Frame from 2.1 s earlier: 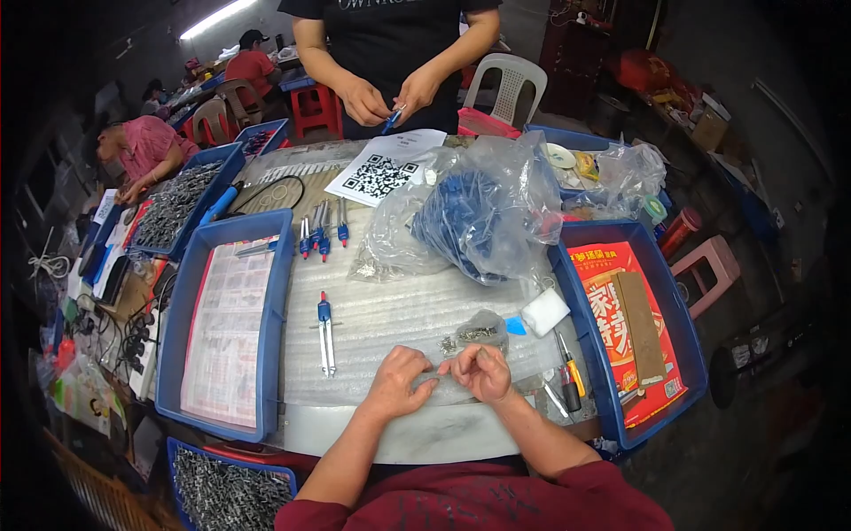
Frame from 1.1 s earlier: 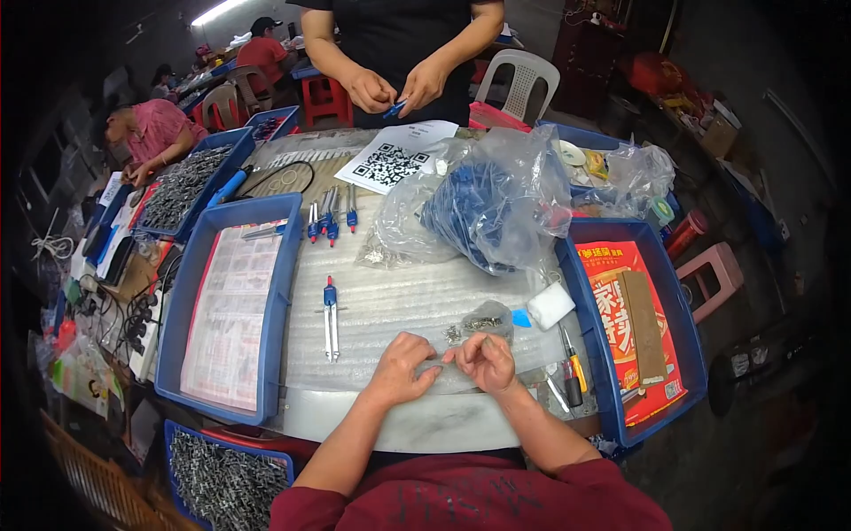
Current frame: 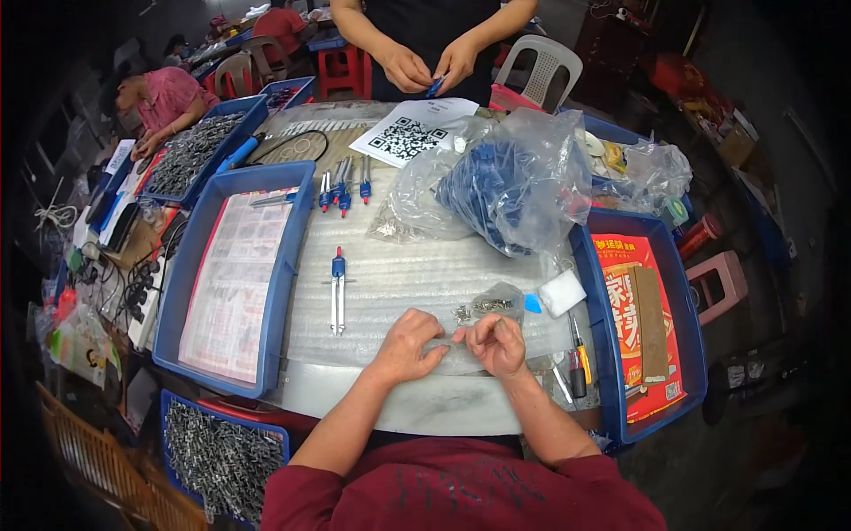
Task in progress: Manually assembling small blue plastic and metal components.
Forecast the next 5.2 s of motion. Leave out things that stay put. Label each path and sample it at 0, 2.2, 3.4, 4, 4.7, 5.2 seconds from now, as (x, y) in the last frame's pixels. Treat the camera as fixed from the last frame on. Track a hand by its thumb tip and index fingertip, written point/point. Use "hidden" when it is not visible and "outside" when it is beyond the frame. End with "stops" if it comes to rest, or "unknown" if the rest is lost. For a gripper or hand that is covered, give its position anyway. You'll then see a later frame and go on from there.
left hand: (443, 351)/(439, 337) (443, 351)/(441, 336) (412, 206)/(410, 205) (428, 151)/(426, 161) (422, 133)/(425, 140) (432, 180)/(437, 181)

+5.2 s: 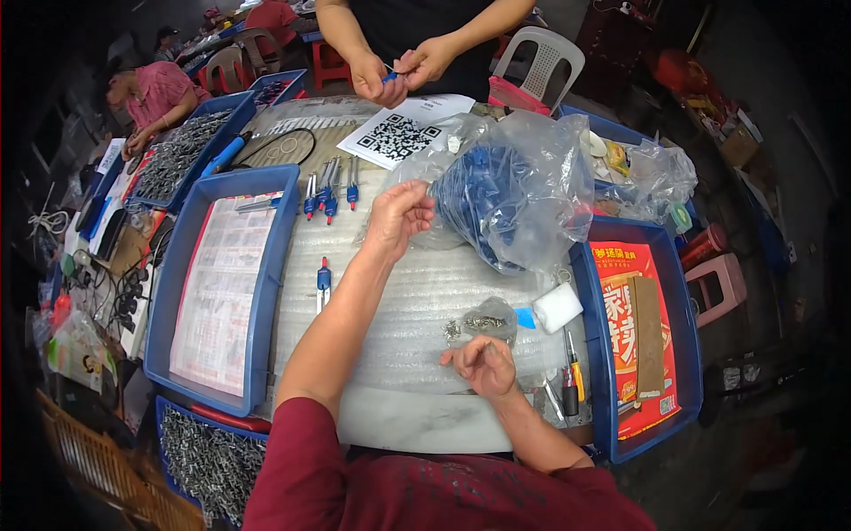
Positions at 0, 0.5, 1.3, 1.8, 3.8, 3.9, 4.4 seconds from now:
left hand: (420, 187)/(426, 186) (403, 241)/(411, 235) (401, 275)/(407, 265) (400, 277)/(406, 267) (400, 286)/(405, 277) stops

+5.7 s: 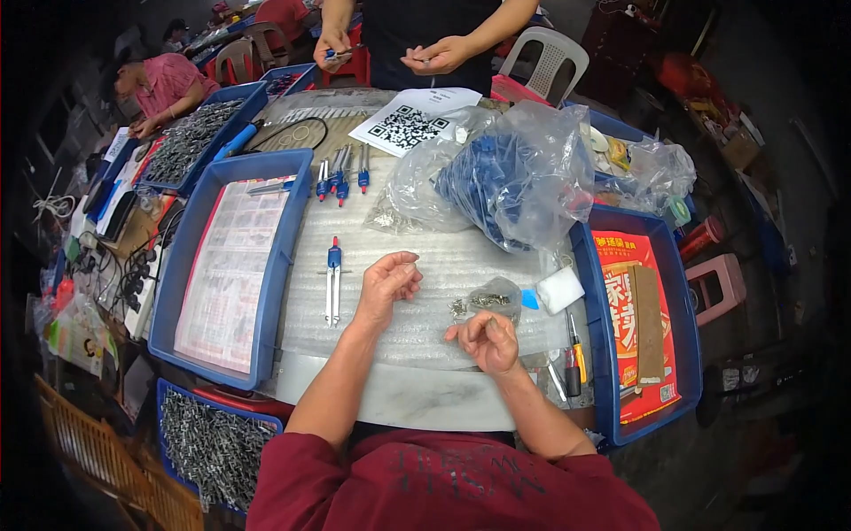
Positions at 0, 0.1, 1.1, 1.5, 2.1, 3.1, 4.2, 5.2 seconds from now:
left hand: (410, 267)/(415, 259) (410, 267)/(415, 259) (420, 267)/(425, 259) (423, 267)/(428, 259) (421, 270)/(426, 264) (418, 272)/(424, 267) (420, 156)/(417, 153) (432, 172)/(430, 168)

